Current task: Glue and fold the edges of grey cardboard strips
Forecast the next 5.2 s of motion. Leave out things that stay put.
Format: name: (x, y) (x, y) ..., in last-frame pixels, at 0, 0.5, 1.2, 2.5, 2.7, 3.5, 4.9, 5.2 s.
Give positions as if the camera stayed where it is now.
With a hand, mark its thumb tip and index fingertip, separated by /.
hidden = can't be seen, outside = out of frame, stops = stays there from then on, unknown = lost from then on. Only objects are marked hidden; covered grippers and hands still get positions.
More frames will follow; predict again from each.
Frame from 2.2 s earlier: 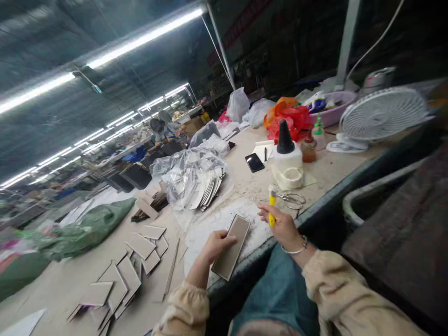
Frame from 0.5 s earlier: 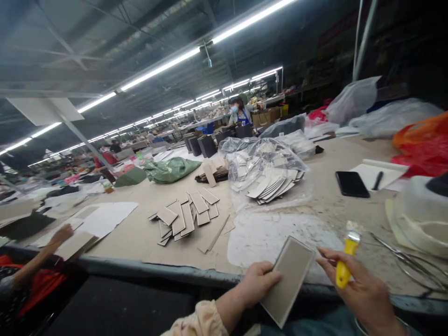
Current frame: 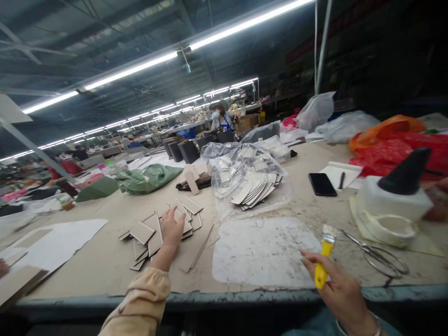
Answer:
yellow-handled glue brush: (324, 259) (321, 256) (324, 258) (288, 250) (302, 249) (274, 260) (322, 255) (310, 250)
left hand: (184, 212)/(179, 205) (236, 206)/(238, 205) (238, 264)/(250, 258) (242, 269)/(248, 266) (241, 270)/(248, 266) (242, 269)/(249, 266) (234, 263)/(239, 258) (198, 252)/(193, 242)
right hand: (304, 265)/(303, 257) (307, 272)/(304, 260) (321, 265)/(314, 252) (286, 245)/(284, 252) (299, 244)/(298, 247) (272, 256)/(272, 265) (316, 256)/(316, 243) (303, 261)/(299, 249)

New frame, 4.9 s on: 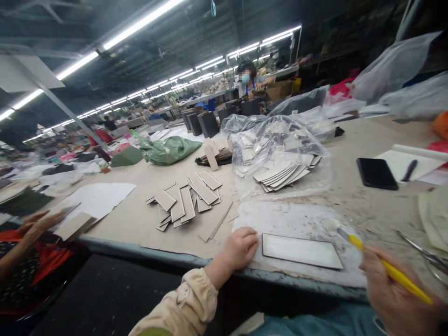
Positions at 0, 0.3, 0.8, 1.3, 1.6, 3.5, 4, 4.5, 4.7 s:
yellow-handled glue brush: (374, 259) (359, 250) (340, 253) (356, 258) (386, 256) hidden hidden (348, 246) (354, 244)
grey cardboard strip: (216, 221) (216, 221) (215, 214) (310, 256) (317, 244) hidden hidden (298, 246) (302, 245)
left hand: (255, 243)/(260, 239) (217, 225)/(213, 215) (210, 224)/(207, 216) (281, 266)/(285, 254) (262, 241)/(270, 237) unknown
right hand: (364, 257)/(367, 243) (345, 259)/(342, 246) (331, 262)/(326, 247) (331, 257)/(340, 262) (353, 250)/(363, 258) unknown

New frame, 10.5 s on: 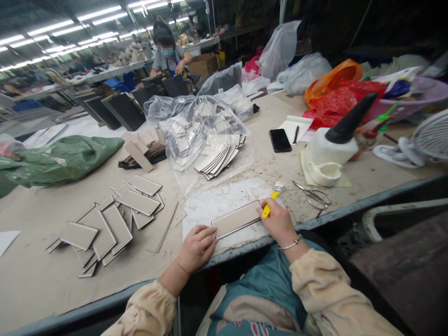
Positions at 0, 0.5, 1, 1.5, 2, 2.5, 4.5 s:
yellow-handled glue brush: (271, 203) (271, 201) (233, 228) (247, 212) (271, 197) (265, 200) (261, 215)
white panel with dark edges: (237, 220) (237, 220) (237, 220) (237, 220) (237, 220) (235, 216) (247, 248)
grey cardboard strip: (237, 219) (238, 220) (238, 220) (238, 220) (238, 220) (235, 216) (247, 249)
left hand: (214, 241)/(219, 239) (214, 241)/(218, 239) (214, 241)/(218, 241) (215, 241)/(219, 240) (214, 241)/(218, 240) (224, 233)/(218, 218) (244, 232)/(248, 231)
right hand: (261, 208)/(261, 209) (262, 210)/(261, 208) (232, 247)/(231, 240) (241, 230)/(240, 218) (260, 203)/(258, 201) (261, 210)/(257, 206) (252, 232)/(258, 223)

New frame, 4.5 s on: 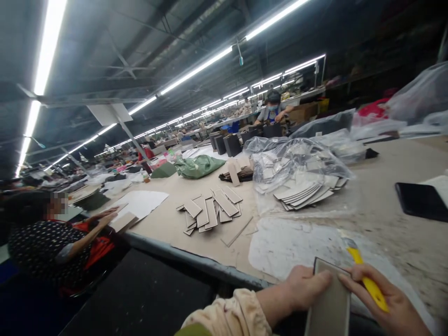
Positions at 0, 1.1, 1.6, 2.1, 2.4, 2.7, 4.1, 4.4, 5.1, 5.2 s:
yellow-handled glue brush: (363, 271) (365, 270) (366, 268) (364, 266) (336, 261) (319, 257) (349, 265) (315, 261) (373, 274) (377, 275)
white panel with dark edges: (329, 303) (219, 192) stops
grey cardboard strip: (329, 303) (219, 192) stops
white panel with dark edges: hidden (296, 190) (288, 194) (319, 263) (311, 255) stops
left hand: (330, 276)/(334, 284) (279, 203)/(284, 198) (276, 207)/(278, 208) (282, 268)/(289, 262) (279, 267)/(286, 265) stops
right hand: (344, 283)/(356, 281) (344, 269)/(342, 270) (356, 272)/(349, 263) (384, 262)/(359, 260) (341, 254)/(331, 256) (319, 251)/(313, 253) (346, 258)/(342, 263) (312, 255)/(311, 259) (368, 269)/(366, 270) (370, 270)/(370, 271)

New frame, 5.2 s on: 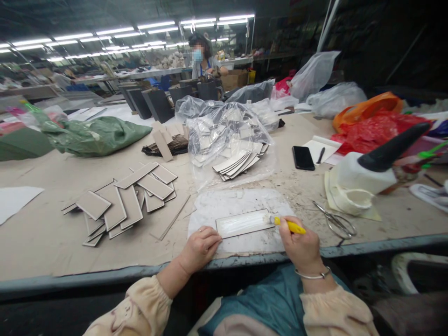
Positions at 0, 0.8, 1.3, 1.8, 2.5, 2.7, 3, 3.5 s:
yellow-handled glue brush: (286, 224) (275, 226) (284, 224) (248, 227) (244, 224) (256, 224) (259, 224) (291, 223)
right hand: (283, 222)/(281, 221) (275, 226)/(270, 225) (280, 222)/(278, 224) (246, 226)/(243, 225) (245, 223)/(242, 224) (254, 221)/(251, 223) (262, 219)/(258, 224) (289, 219)/(285, 221)

